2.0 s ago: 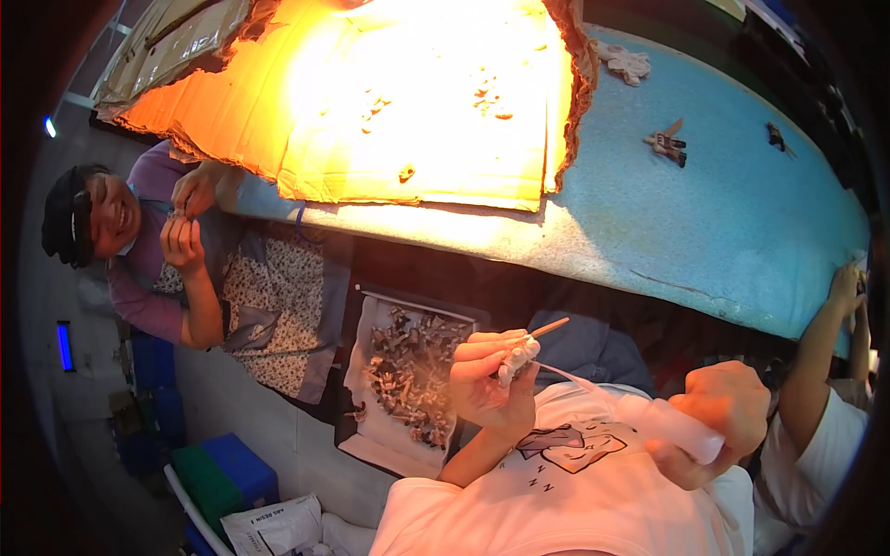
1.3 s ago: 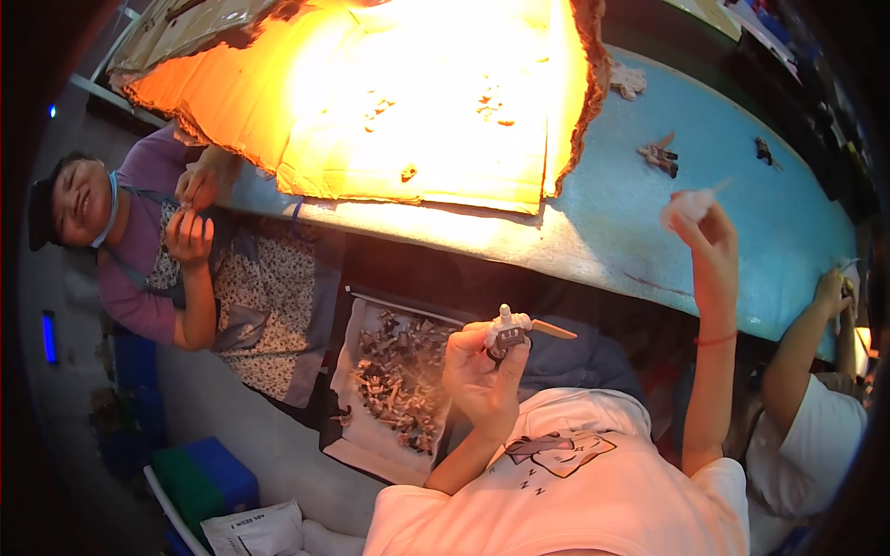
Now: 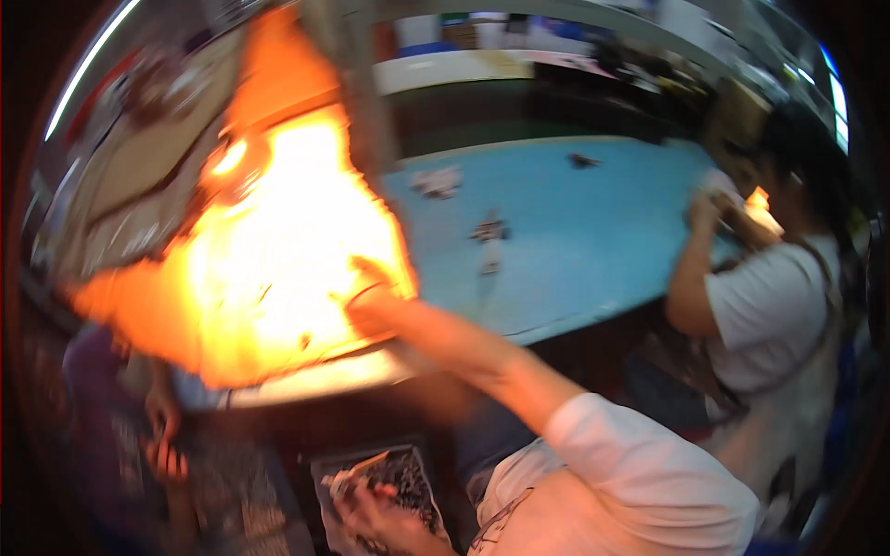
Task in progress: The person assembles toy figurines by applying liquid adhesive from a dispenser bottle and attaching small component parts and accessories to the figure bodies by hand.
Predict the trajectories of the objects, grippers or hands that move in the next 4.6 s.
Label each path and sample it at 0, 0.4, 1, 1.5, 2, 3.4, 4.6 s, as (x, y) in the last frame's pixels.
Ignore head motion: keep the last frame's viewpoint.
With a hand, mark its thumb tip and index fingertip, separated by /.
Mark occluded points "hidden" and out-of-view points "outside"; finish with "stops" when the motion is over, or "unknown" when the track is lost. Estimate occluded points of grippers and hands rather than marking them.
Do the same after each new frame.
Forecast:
toy figurine with brown sword: (342, 482) (357, 467) (374, 442) (432, 427) (446, 417) (455, 415) (475, 404)
small gray figurine part: hidden hidden (426, 343) (467, 416) (464, 415) (464, 419) (479, 412)
left hand: (356, 492)/(338, 484) (366, 471)/(358, 468) (393, 448)/(369, 440) (442, 427)/(416, 431) (457, 417)/(435, 424) (458, 423)/(449, 418) (483, 423)/(453, 404)
right hand: (364, 283)/(357, 289) (312, 279)/(310, 267) (416, 355)/(406, 354) (476, 414)/(459, 404) (472, 412)/(458, 396) (474, 416)/(469, 401) (500, 415)/(496, 397)

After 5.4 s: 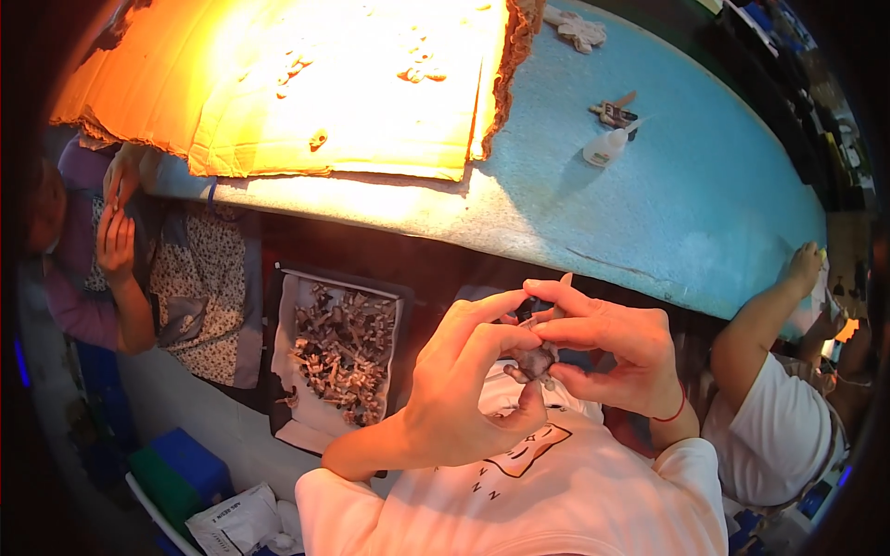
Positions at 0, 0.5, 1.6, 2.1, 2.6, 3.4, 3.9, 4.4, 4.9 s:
toy figurine with brown sword: (533, 347) (530, 335) (550, 337) (550, 335) (556, 338) (544, 330) (508, 321) (513, 333) (516, 350)
small gray figurine part: (533, 361) (527, 348) (545, 347) (545, 344) (550, 346) (532, 331) (491, 330) hidden hidden
left hand: (526, 383)/(528, 343) (523, 367)/(527, 324) (546, 374)/(553, 303) (542, 368)/(551, 301) (537, 375)/(558, 305) (543, 357)/(546, 297) (470, 322)/(522, 288) (449, 312)/(534, 319) (442, 316)/(535, 334)
right hand: (559, 370)/(542, 330) (559, 357)/(541, 312) (577, 371)/(557, 305) (568, 363)/(556, 299) (576, 369)/(566, 302) (567, 352)/(553, 290) (596, 309)/(612, 239) (541, 359)/(547, 301) (547, 359)/(551, 335)

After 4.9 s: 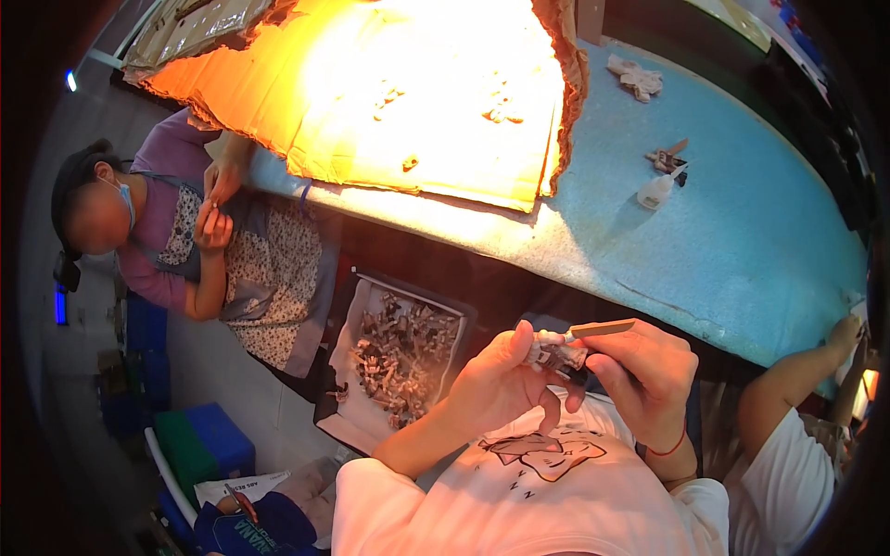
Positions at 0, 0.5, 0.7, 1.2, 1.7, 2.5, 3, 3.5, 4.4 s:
toy figurine with brown sword: (559, 353) (557, 356) (559, 365) (552, 374) (558, 373) (567, 347) (600, 327) (615, 318) (625, 328)
left hand: (502, 318)/(577, 343) (504, 332)/(564, 344) (508, 348)/(568, 355) (575, 430)/(570, 331) (549, 394)/(556, 325) (569, 361)/(575, 317) (597, 342)/(607, 297) (615, 334)/(617, 292) (610, 342)/(631, 300)
right hand: (583, 364)/(589, 342) (575, 375)/(585, 349) (571, 387)/(584, 349) (586, 405)/(626, 279) (572, 394)/(612, 262) (570, 371)/(596, 260) (605, 345)/(634, 248) (613, 336)/(638, 251) (635, 351)/(652, 265)

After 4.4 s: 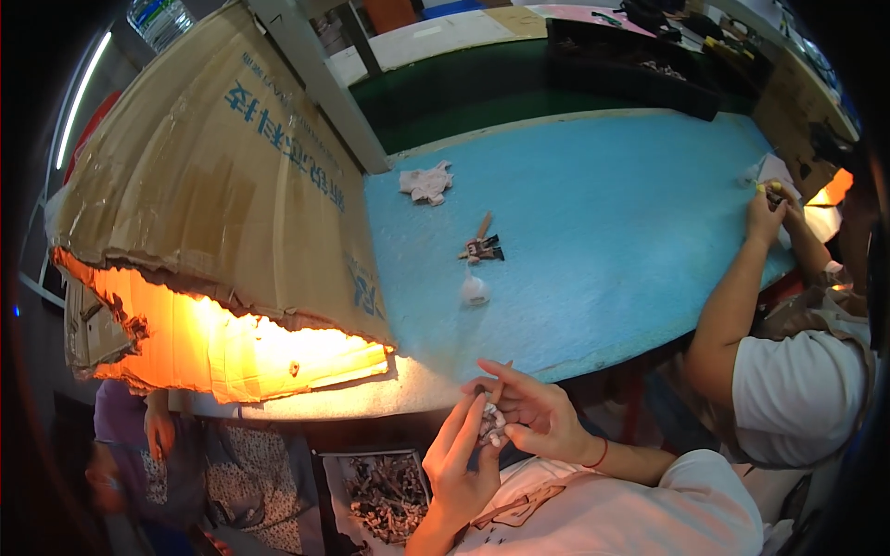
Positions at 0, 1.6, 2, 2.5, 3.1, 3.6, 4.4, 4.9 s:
toy figurine with brown sword: (489, 421) (464, 412) (486, 416) (520, 439) (521, 501) (495, 516) (451, 485) (444, 484)
left hand: (490, 434)/(480, 399) (475, 421)/(457, 392) (495, 434)/(485, 421) (529, 457)/(512, 437) (536, 514)/(508, 481) (463, 533)/(497, 502) (415, 486)/(467, 475) (409, 482)/(451, 481)
right hand: (511, 432)/(484, 361) (471, 420)/(445, 365) (498, 425)/(473, 366) (526, 444)/(503, 390) (552, 500)/(518, 440) (519, 532)/(491, 500) (455, 505)/(459, 472) (449, 505)/(446, 471)

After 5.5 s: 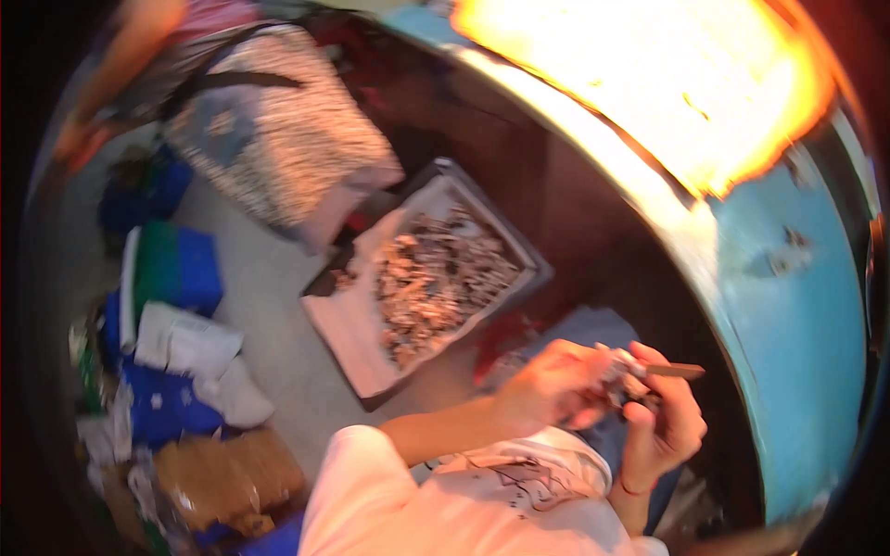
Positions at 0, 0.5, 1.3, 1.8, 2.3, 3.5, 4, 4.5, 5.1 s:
toy figurine with brown sword: (624, 378) (612, 379) (638, 390) (642, 385) (635, 377) (636, 367) (631, 363) (628, 366) (637, 381)
left hand: (598, 347)/(631, 388) (581, 340)/(619, 379) (609, 377)/(648, 394) (614, 367)/(647, 381) (604, 358)/(640, 370) (603, 347)/(641, 358) (596, 343)/(638, 350) (594, 350)/(639, 357) (629, 398)/(662, 398)
right hand: (615, 409)/(643, 371) (637, 416)/(641, 357) (657, 410)/(666, 366) (653, 401)/(664, 364) (644, 391)/(656, 354) (643, 385)/(654, 348) (640, 388)/(653, 346) (638, 392)/(648, 355) (648, 391)/(655, 362)

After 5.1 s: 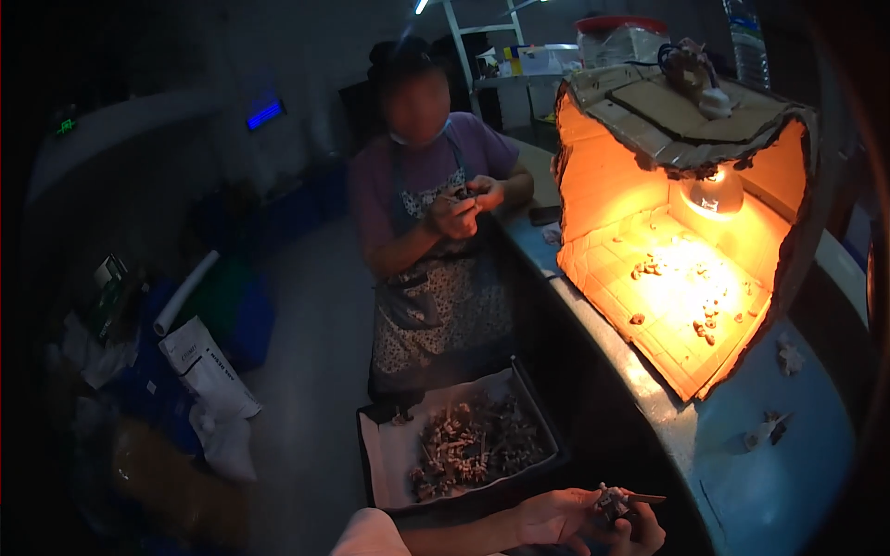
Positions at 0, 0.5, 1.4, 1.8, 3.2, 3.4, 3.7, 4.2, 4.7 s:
toy figurine with brown sword: (612, 503) (628, 508) (632, 510) (629, 508) (602, 484) (596, 484) (594, 478) (592, 467) (595, 475)
left hand: (603, 508)/(628, 510) (608, 493)/(638, 502) (611, 494)/(642, 505) (608, 493)/(639, 505) (578, 476)/(610, 481) (573, 481)/(601, 479) (580, 476)/(597, 474) (563, 455)/(601, 455) (588, 491)/(611, 460)
right hand: (620, 515)/(629, 497) (631, 523)/(642, 505) (638, 523)/(645, 504) (634, 521)/(643, 505) (639, 496)/(636, 486) (637, 483)/(648, 455) (584, 460)/(593, 398) (658, 472)/(672, 445) (645, 482)/(654, 430)

